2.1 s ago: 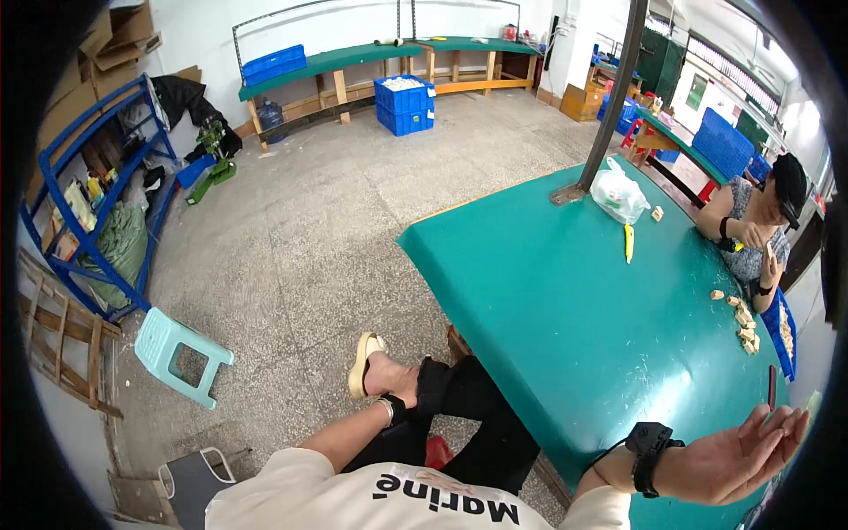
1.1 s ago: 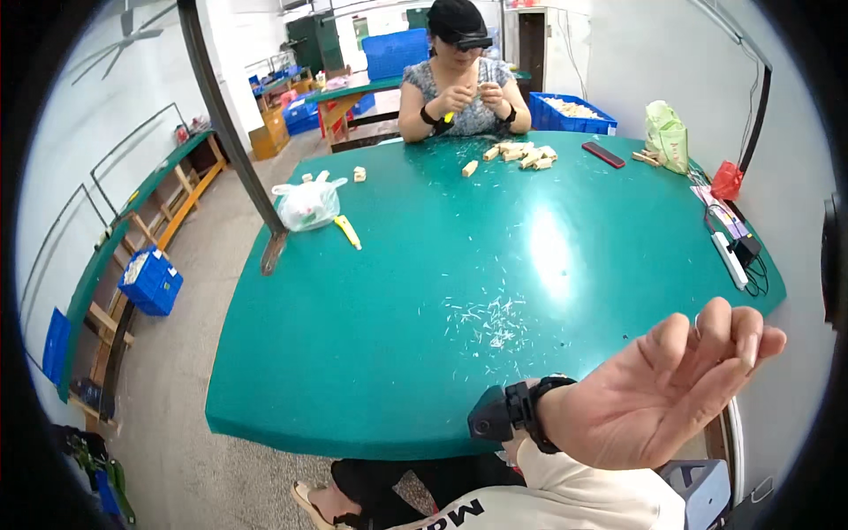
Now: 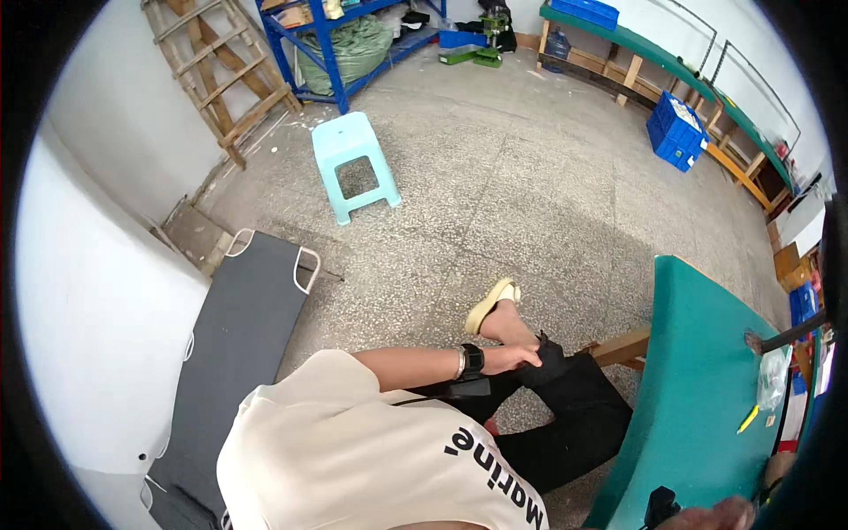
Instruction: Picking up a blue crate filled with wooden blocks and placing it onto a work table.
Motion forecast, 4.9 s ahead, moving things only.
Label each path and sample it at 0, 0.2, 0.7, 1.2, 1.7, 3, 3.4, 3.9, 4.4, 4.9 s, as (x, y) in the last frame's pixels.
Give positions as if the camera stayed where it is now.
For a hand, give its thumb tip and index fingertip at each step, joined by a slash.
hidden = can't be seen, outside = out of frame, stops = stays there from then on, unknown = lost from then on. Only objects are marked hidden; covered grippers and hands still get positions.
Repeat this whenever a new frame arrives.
left hand: (535, 365)/(545, 365) (534, 352)/(537, 355) (514, 311)/(519, 309) (524, 316)/(525, 320) (520, 317)/(518, 313) (515, 317)/(515, 324) (530, 318)/(528, 328) (520, 317)/(514, 318) (518, 318)/(511, 317) (528, 319)/(524, 328)

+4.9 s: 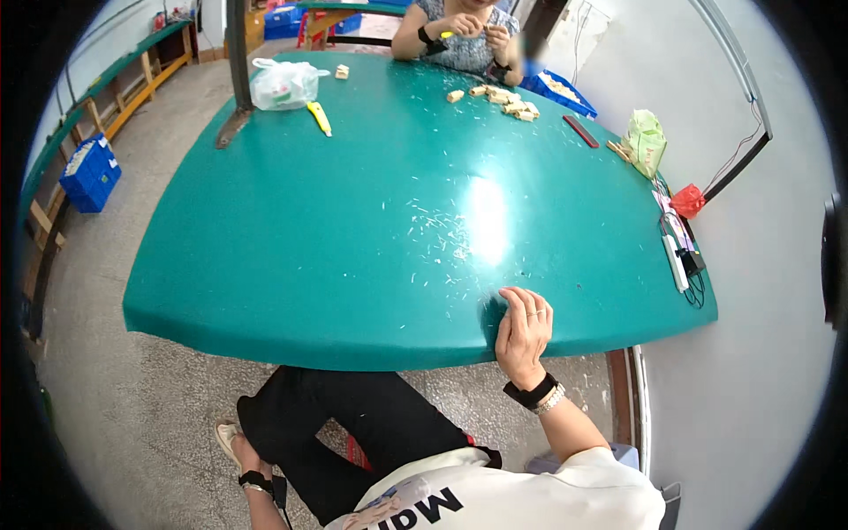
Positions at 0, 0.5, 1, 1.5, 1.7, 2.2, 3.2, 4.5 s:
left hand: (245, 427)/(256, 428) (243, 429)/(250, 439) (259, 416)/(261, 424) (267, 425)/(266, 429) (251, 416)/(255, 425) (245, 417)/(256, 423) (258, 409)/(256, 407) (257, 404)/(260, 398)
right hand: (512, 314)/(510, 293) (520, 336)/(515, 310) (526, 314)/(523, 299) (531, 312)/(532, 296) (532, 308)/(523, 292) (500, 306)/(495, 292) (711, 402)/(712, 410) (599, 474)/(733, 389)

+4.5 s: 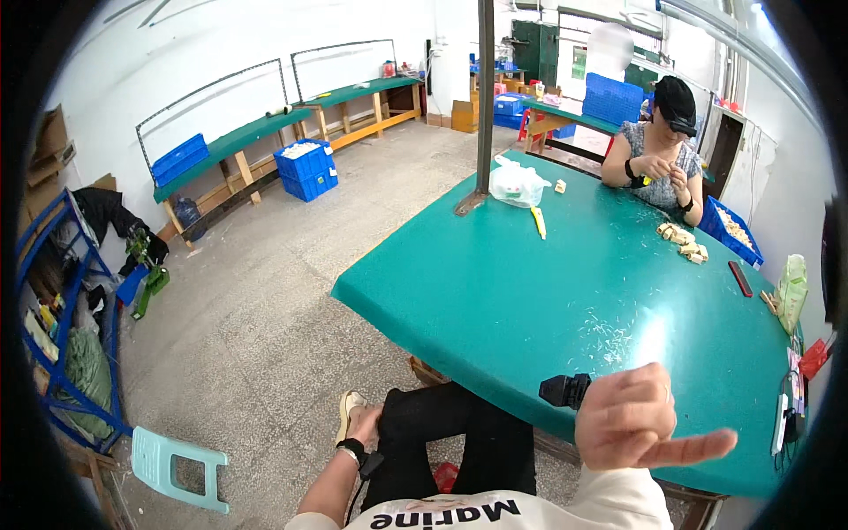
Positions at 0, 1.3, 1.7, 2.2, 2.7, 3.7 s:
left hand: (382, 410)/(386, 408) (360, 410)/(376, 410) (368, 401)/(378, 407) (374, 424)/(374, 421) (384, 428)/(382, 423) (375, 418)/(379, 422)
right hand: (641, 439)/(739, 426) (763, 438)/(789, 429) (748, 445)/(782, 430) (733, 456)/(776, 437) (749, 432)/(789, 400) (673, 259)/(703, 212)

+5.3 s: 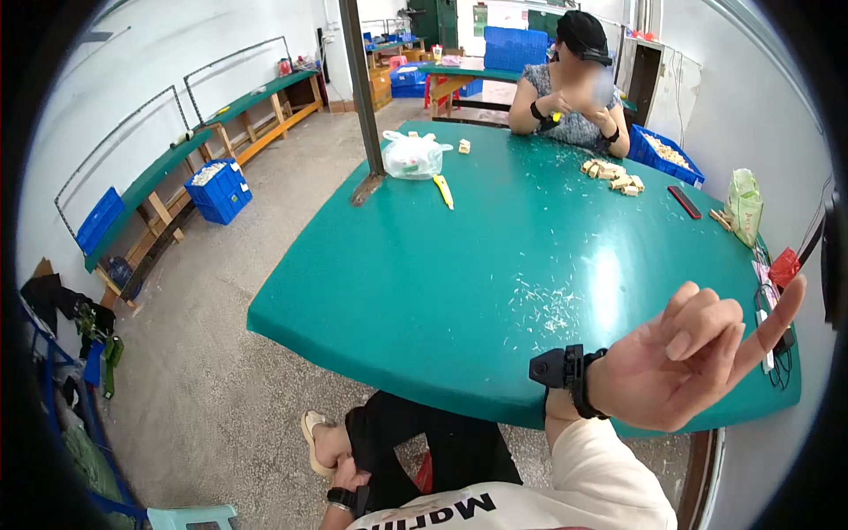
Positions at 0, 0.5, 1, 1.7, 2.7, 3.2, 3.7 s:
left hand: (358, 451)/(361, 442) (337, 412)/(352, 409) (363, 415)/(371, 423) (339, 425)/(337, 428) (370, 430)/(365, 431) stops
right hand: (751, 337)/(794, 280) (751, 393)/(760, 380) (741, 346)/(795, 302) (734, 440)/(711, 451) unknown

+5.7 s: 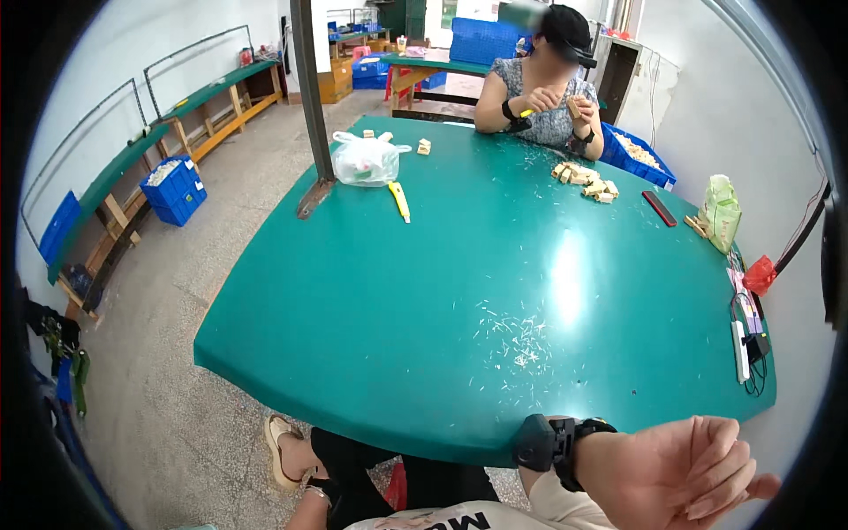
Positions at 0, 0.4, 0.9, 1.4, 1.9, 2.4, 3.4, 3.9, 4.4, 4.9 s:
left hand: (321, 445)/(315, 443) (318, 444)/(311, 441) (320, 446)/(313, 442) (312, 435)/(305, 431) (314, 446)/(306, 440) (354, 463)/(344, 454) (328, 463)/(313, 444) (326, 465)/(312, 444) (321, 464)/(309, 445) (317, 465)/(305, 451)

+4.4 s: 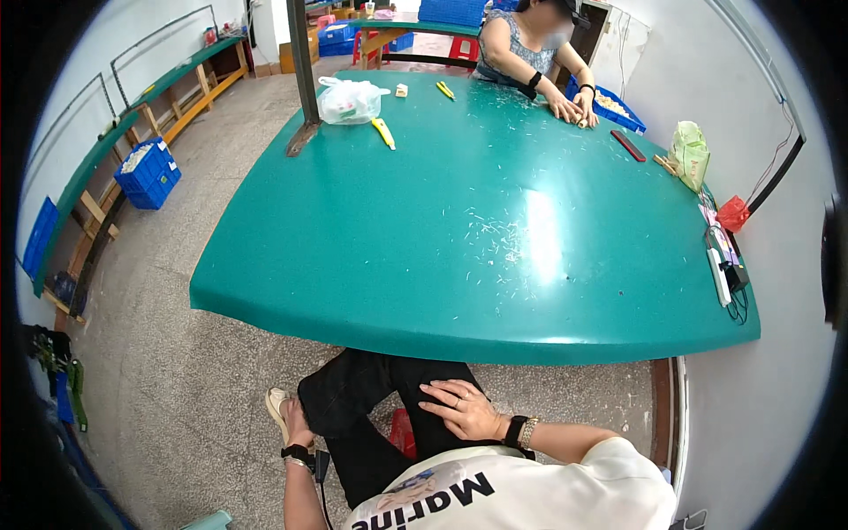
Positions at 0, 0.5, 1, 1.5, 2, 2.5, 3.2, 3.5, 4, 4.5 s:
left hand: (321, 413)/(307, 395) (318, 414)/(304, 401) (314, 426)/(303, 414) (323, 448)/(315, 437) (341, 430)/(349, 408) (411, 396)/(434, 379) (311, 465)/(324, 459) (305, 462)/(313, 455) (316, 467)/(322, 455) (307, 436)/(316, 431)
right hand: (447, 419)/(425, 404) (444, 415)/(418, 404) (413, 425)/(384, 424) (396, 427)/(370, 396) (272, 466)/(242, 451) outside (462, 293)/(448, 288) (426, 287)/(420, 261) (408, 289)/(412, 256) (661, 371)/(698, 391)

